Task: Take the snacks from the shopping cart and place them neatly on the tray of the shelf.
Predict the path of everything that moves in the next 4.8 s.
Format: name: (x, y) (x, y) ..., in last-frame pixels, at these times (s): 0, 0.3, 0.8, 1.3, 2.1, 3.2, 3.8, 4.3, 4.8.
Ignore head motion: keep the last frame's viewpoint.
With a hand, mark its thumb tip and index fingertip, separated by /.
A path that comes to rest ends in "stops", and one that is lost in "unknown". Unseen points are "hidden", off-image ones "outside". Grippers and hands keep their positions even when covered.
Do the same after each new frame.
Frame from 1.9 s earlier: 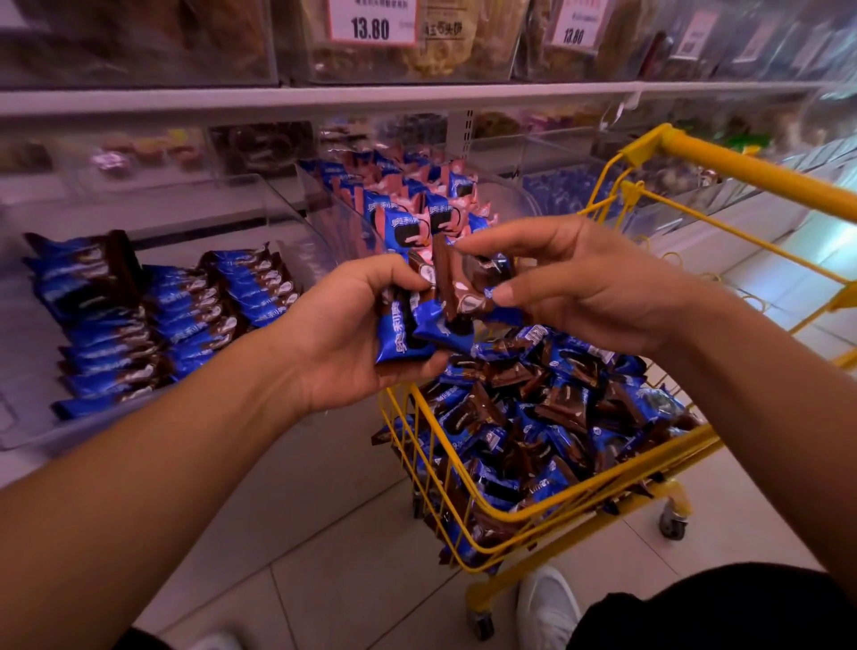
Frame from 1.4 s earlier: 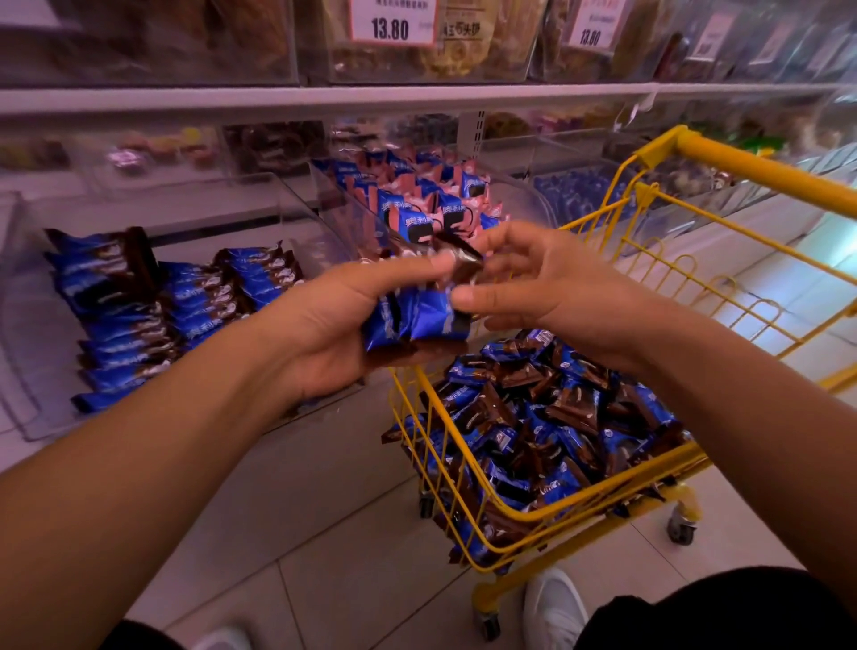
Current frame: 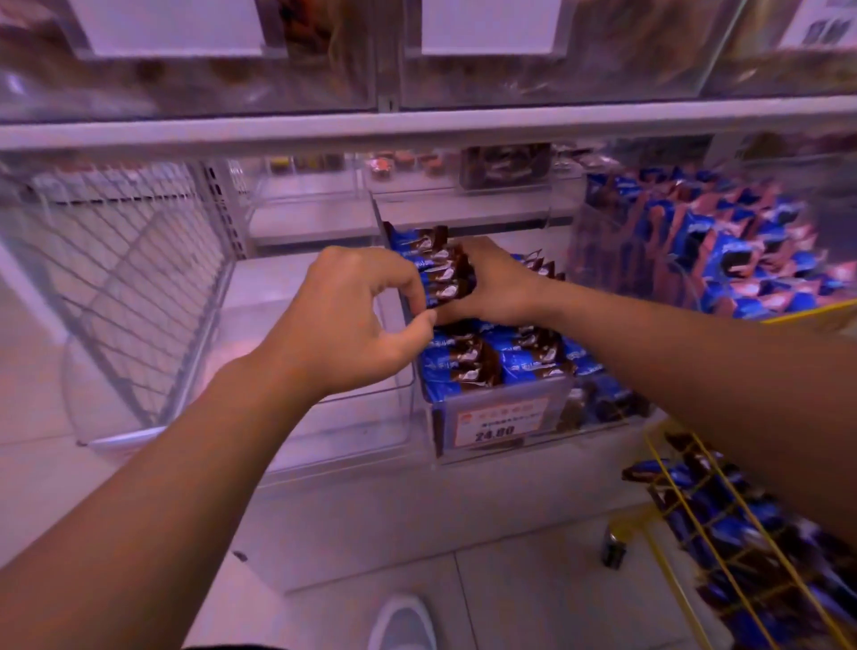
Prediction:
bunch of blue and brown snack packets: (445, 275) (428, 276) hidden hidden hidden (432, 292) stops
bunch of blue and brown snack packets: hidden hidden hidden hidden hidden outside outside (846, 303) (854, 317)
left hand: (434, 313)/(423, 319) (428, 314)/(420, 318) (596, 261)/(564, 282) outside outside/(853, 548) outside (853, 337)/(827, 314) outside/(816, 253) outside/(836, 293)
right hand: (424, 321)/(427, 266) (411, 316)/(436, 234) (615, 222)/(609, 254) outside outside outside outside outside outside

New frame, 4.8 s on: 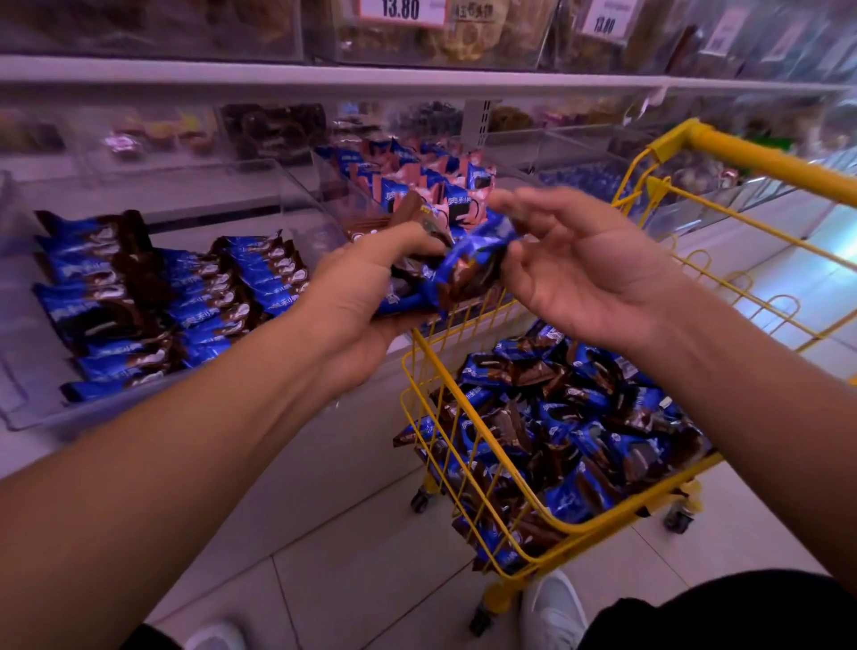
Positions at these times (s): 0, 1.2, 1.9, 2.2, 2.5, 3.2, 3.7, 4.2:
bunch of blue and brown snack packets: (439, 261) (431, 268) (405, 265) (315, 292) (83, 260) (66, 319) (89, 333) (75, 346)
left hand: (440, 246)/(442, 242) (451, 249)/(464, 249) (407, 189)/(438, 233) (351, 365)/(340, 240) (168, 350)/(142, 201) (115, 375)/(96, 311) (112, 368)/(134, 291) (431, 306)/(417, 288)
right hand: (515, 199)/(485, 199) (482, 254)/(455, 215) (452, 259)/(454, 273) (372, 348)/(342, 223) (219, 330)/(138, 236) (107, 373)/(116, 329) (92, 372)/(116, 357) (511, 392)/(536, 399)

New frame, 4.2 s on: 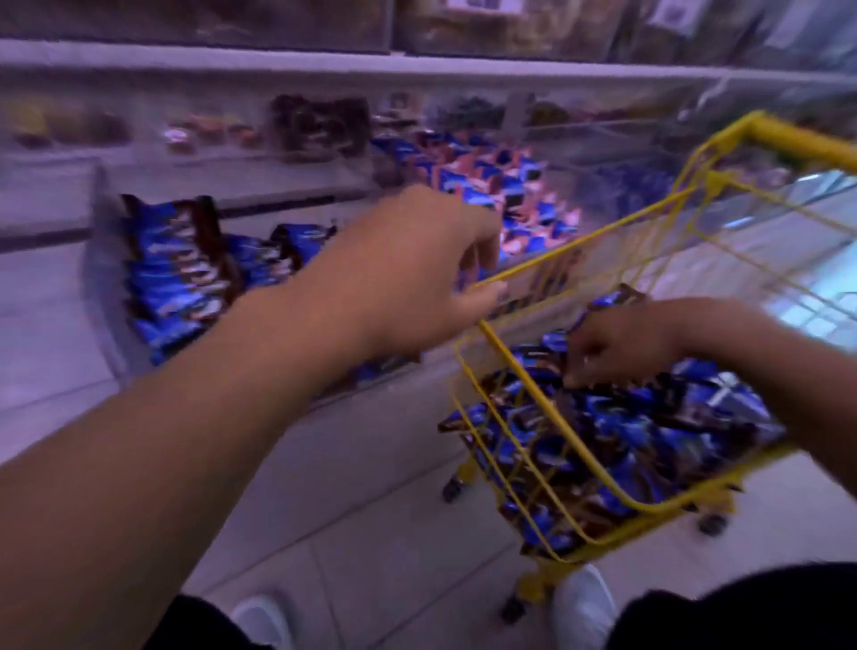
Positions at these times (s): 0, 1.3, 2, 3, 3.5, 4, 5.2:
bunch of blue and brown snack packets: hidden hidden (582, 415) (489, 270) (467, 281) (512, 289) (460, 235)
left hand: (510, 287)/(491, 271) (495, 492)/(516, 423) (559, 426)/(556, 426) (487, 298)/(471, 250) (455, 271)/(483, 280) (501, 309)/(507, 250) (364, 186)/(406, 216)
right hand: (563, 380)/(587, 388) (578, 451)/(596, 433) (636, 431)/(645, 435) (568, 227)/(556, 204) (525, 273)/(500, 242) (559, 304)/(524, 256) (522, 236)/(493, 224)

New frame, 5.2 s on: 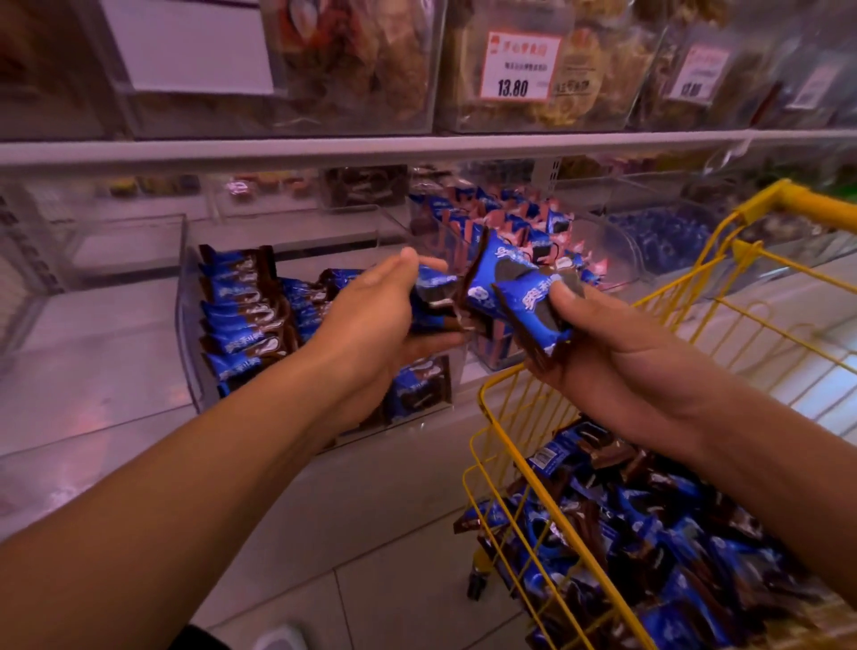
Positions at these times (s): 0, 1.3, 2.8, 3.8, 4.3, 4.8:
bunch of blue and brown snack packets: (495, 292) (220, 274) (297, 269) hidden hidden hidden
left hand: (413, 248)/(447, 272) (268, 272)/(224, 254) (296, 360)/(314, 316) (633, 555)/(607, 513) (551, 558)/(555, 539) (596, 465)/(564, 451)
right hand: (551, 297)/(525, 285) (292, 272)/(295, 255) (302, 254)/(297, 246) outside/(601, 509) (698, 629)/(617, 538) (669, 511)/(669, 512)

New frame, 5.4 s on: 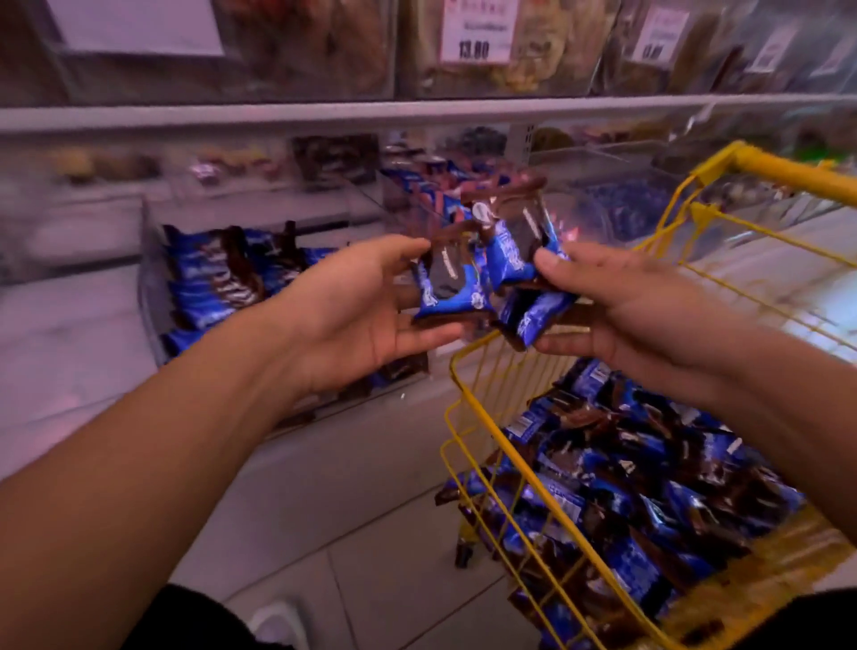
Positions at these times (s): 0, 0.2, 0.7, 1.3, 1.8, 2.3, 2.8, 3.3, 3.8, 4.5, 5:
bunch of blue and brown snack packets: (493, 268) (463, 285) (454, 298) (479, 298) (475, 304) (456, 288) (460, 299) (353, 295) (295, 230) (278, 251) (280, 252)
left hand: (435, 250)/(466, 258) (453, 251)/(464, 253) (443, 275)/(426, 283) (483, 273)/(502, 289) (491, 334)/(508, 309) (494, 317)/(468, 268) (484, 293)/(485, 270) (363, 299)/(377, 277) (282, 276)/(237, 266) (307, 300)/(236, 274) (286, 280)/(260, 290)
right hand: (538, 262)/(506, 267) (484, 297)/(464, 316) (504, 332)/(490, 271) (528, 268)/(489, 271) (508, 307)/(519, 306) (509, 260)/(480, 314) (488, 241)/(467, 225) (376, 361)/(310, 251) (281, 273)/(300, 242) (270, 284)/(272, 216) (309, 257)/(299, 187)

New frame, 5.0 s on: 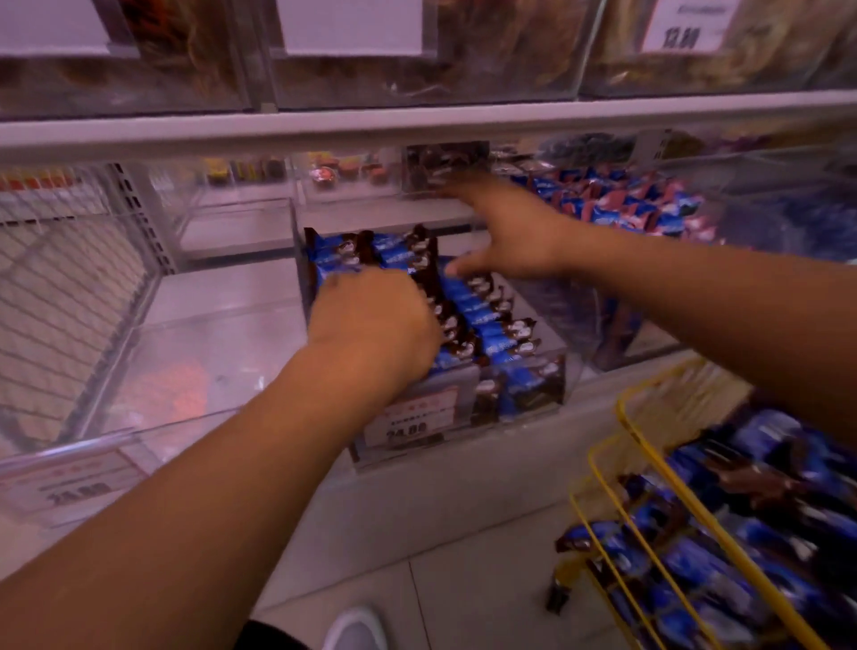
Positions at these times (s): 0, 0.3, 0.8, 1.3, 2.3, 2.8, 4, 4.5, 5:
bunch of blue and brown snack packets: hidden hidden hidden hidden outside (647, 343) (695, 331) (655, 291) (678, 293)
left hand: (429, 290)/(396, 298) (810, 377)/(751, 370) (733, 602)/(706, 557) outside/(788, 607) (766, 344)/(781, 366) (595, 360)/(578, 322) (663, 333)/(649, 286) (626, 268)/(598, 258) (690, 318)/(622, 270)
right hand: (444, 265)/(438, 190) (789, 482)/(795, 464) outside/(817, 634) outside outside (810, 405)/(689, 351) (774, 322)/(724, 303) (720, 300)/(662, 292) (746, 271)/(697, 261)

